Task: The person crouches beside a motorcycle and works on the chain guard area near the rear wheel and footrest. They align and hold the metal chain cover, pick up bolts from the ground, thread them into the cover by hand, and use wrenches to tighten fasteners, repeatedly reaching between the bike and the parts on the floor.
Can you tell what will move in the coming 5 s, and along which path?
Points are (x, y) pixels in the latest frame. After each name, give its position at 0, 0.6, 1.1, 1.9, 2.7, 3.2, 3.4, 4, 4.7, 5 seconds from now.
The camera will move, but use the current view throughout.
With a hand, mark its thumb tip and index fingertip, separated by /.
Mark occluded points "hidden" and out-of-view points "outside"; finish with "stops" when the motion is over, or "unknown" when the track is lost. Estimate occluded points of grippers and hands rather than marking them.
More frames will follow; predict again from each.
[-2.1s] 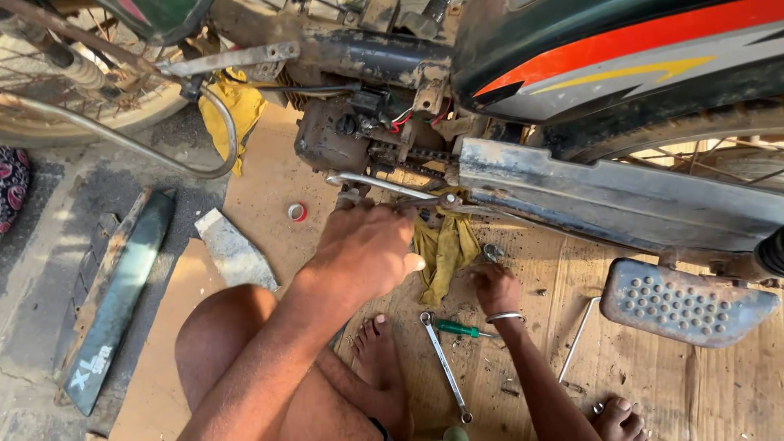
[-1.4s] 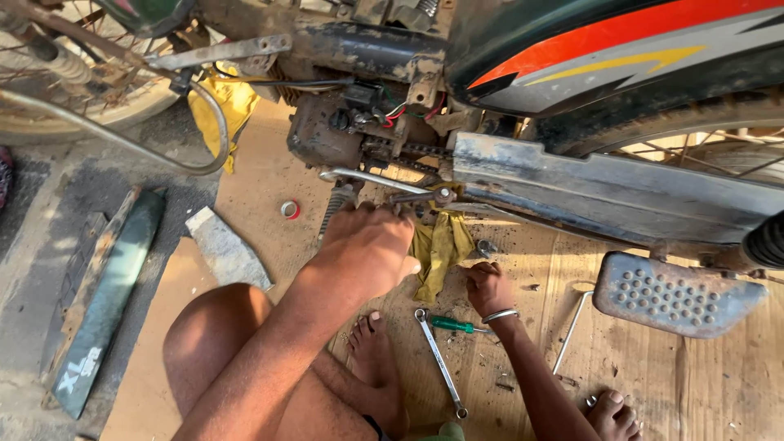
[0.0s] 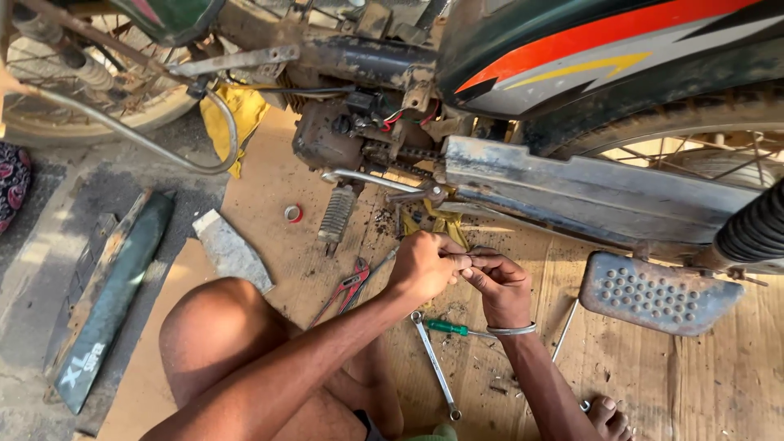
small metal bolt: (470, 256) (491, 256) (495, 258) hidden (724, 285) (722, 286) (728, 286) (733, 286) hidden hidden
left hand: (469, 261)/(464, 260) (486, 256)/(485, 252) (476, 267)/(492, 256) (582, 304)/(603, 282) (512, 287)/(502, 281) (509, 295)/(495, 287) (508, 294)/(493, 287) (504, 293)/(492, 288) (513, 301)/(500, 291) (511, 300)/(499, 288)
right hand: (468, 275)/(473, 264) (492, 266)/(498, 257) (495, 269)/(503, 256) (668, 303)/(678, 294) (733, 288)/(750, 282) (733, 288)/(748, 283) (736, 291)/(751, 286) (739, 287)/(754, 286) (747, 288)/(739, 302) (753, 289)/(735, 302)

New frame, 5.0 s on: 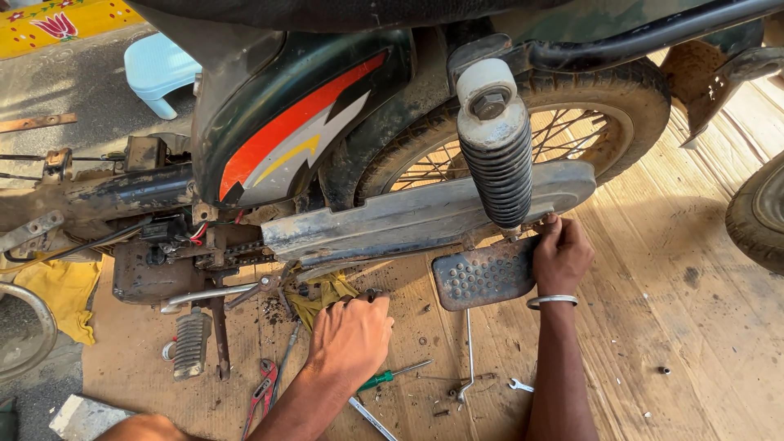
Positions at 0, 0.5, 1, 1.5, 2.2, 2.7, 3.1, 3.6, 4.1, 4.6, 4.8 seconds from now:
left hand: (389, 322)/(377, 317) (391, 321)/(377, 318) (401, 320)/(387, 316) (396, 318)/(384, 311) (379, 322)/(365, 322) (373, 318)/(362, 321) (356, 321)/(353, 325) (386, 329)/(377, 330) (405, 325)/(395, 315) (401, 317)/(395, 310) (388, 309)/(387, 305)
right hand: (554, 214)/(551, 229) (560, 215)/(548, 227) (557, 219)/(543, 229) (553, 225)/(554, 226) (561, 218)/(557, 229) (567, 213)/(555, 220) (561, 218)/(565, 218) (572, 214)/(560, 221) (560, 220)/(566, 223) (557, 215)/(556, 216) (564, 209)/(551, 218)

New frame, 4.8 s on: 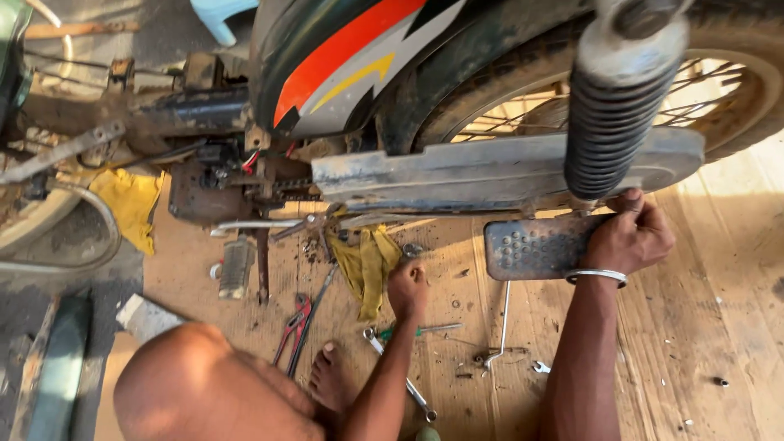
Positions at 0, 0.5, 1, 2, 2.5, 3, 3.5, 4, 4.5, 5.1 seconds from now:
small metal bolt with washer: hidden hidden hidden hidden (423, 281) (420, 281) (420, 285) (493, 353) (480, 337) (432, 309)
left hand: (422, 267)/(421, 263) (463, 277)/(462, 265) (440, 264)/(443, 259) (434, 284)/(425, 274) (432, 288)/(421, 273) (428, 285)/(421, 279) (430, 282)/(423, 278) (491, 357)/(483, 351) (477, 343)/(470, 335) (431, 315)/(425, 305)
right hand: (638, 186)/(621, 195) (633, 188)/(641, 193) (639, 193)/(651, 197) (634, 185)/(642, 191) (639, 186)/(643, 206) (640, 187)/(632, 193) (628, 181)/(608, 200) (620, 193)/(622, 197) (623, 193)/(622, 200) (457, 323)/(442, 298)

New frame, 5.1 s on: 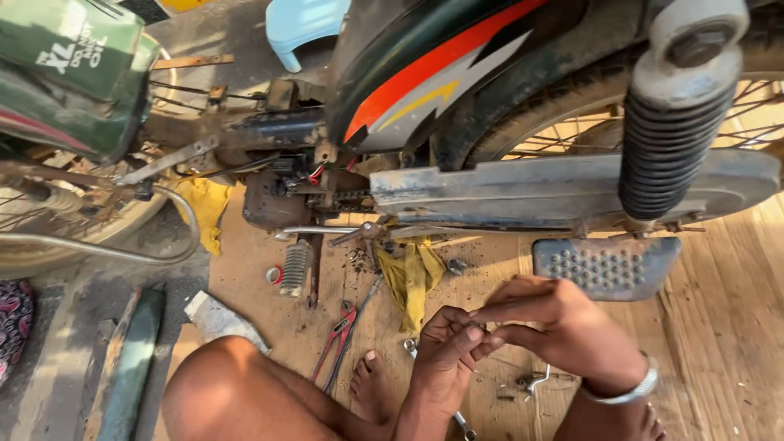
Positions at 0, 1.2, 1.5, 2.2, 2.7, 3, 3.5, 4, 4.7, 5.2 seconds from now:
small metal bolt with washer: (475, 321) (449, 290) (427, 265) (421, 228) (426, 217) (430, 211) (435, 200) (426, 204) (430, 207) hidden
lower metal chain cover: (463, 232) (463, 232) (463, 232) (463, 232) (463, 232) (458, 224) (461, 214) (452, 211) (452, 213) (462, 221)
left hand: (473, 328)/(466, 318) (449, 304)/(446, 291) (439, 294)/(421, 270) (440, 291)/(428, 274) (415, 264)/(401, 254) (402, 222)/(387, 214) (408, 216)/(400, 211) (403, 217)/(394, 213) (403, 221)/(394, 216) (406, 217)/(400, 213)
right hand: (502, 334)/(487, 308) (456, 299)/(453, 284) (433, 265)/(431, 257) (429, 222)/(431, 221) (429, 213)/(432, 216) (432, 216)/(434, 217) (438, 209)/(438, 207) (430, 211)/(431, 210) (432, 211)/(434, 211) (437, 203)/(444, 208)

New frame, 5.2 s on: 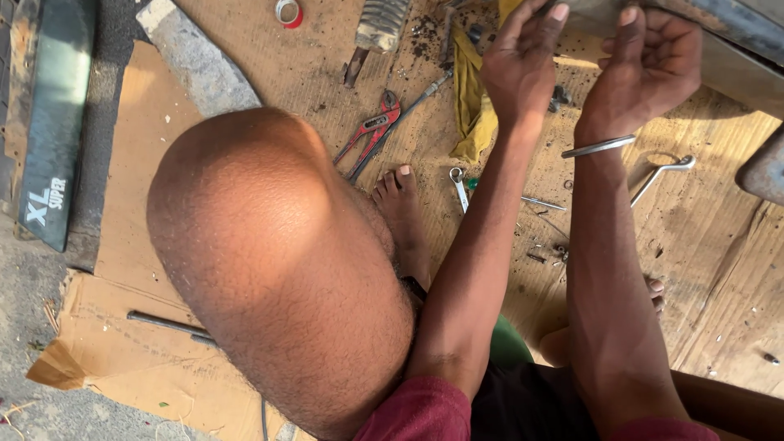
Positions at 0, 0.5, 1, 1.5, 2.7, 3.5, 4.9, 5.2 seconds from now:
lower metal chain cover: (723, 67) (706, 58) (721, 43) (776, 32) (713, 26) (709, 28) (717, 35) (712, 36)
left hand: (557, 15)/(546, 2) (554, 5)/(553, 1) outside (589, 6)/outside (570, 20)/outside (573, 18)/outside (574, 23)/(574, 5) (575, 20)/(578, 13)
right hand: (634, 9)/(637, 24) (632, 3)/(621, 20) outside outside outside outside outside/(601, 21) outside/(598, 23)

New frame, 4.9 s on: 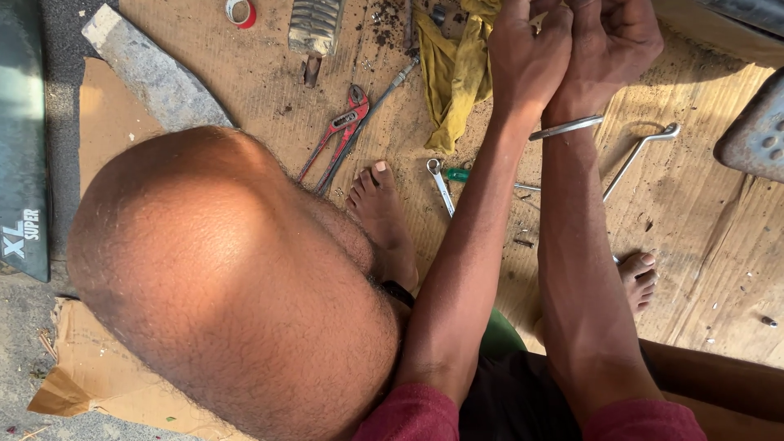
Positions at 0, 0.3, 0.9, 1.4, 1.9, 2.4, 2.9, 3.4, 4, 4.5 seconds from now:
lower metal chain cover: (717, 32) (714, 33) (713, 23) (705, 25) (700, 26) (699, 30) (722, 45) outside outside (656, 9)
left hand: (559, 9)/outside (559, 5)/outside (555, 9)/outside outside/(564, 15) outside/(567, 15) (565, 4)/(564, 5) outside outside outside outside
right hand: outside/(587, 6) outside/(584, 10) outside outside/(587, 6) outside/(595, 16) outside/(594, 5) (639, 6)/(624, 25) (611, 71)/(609, 73) outside outside

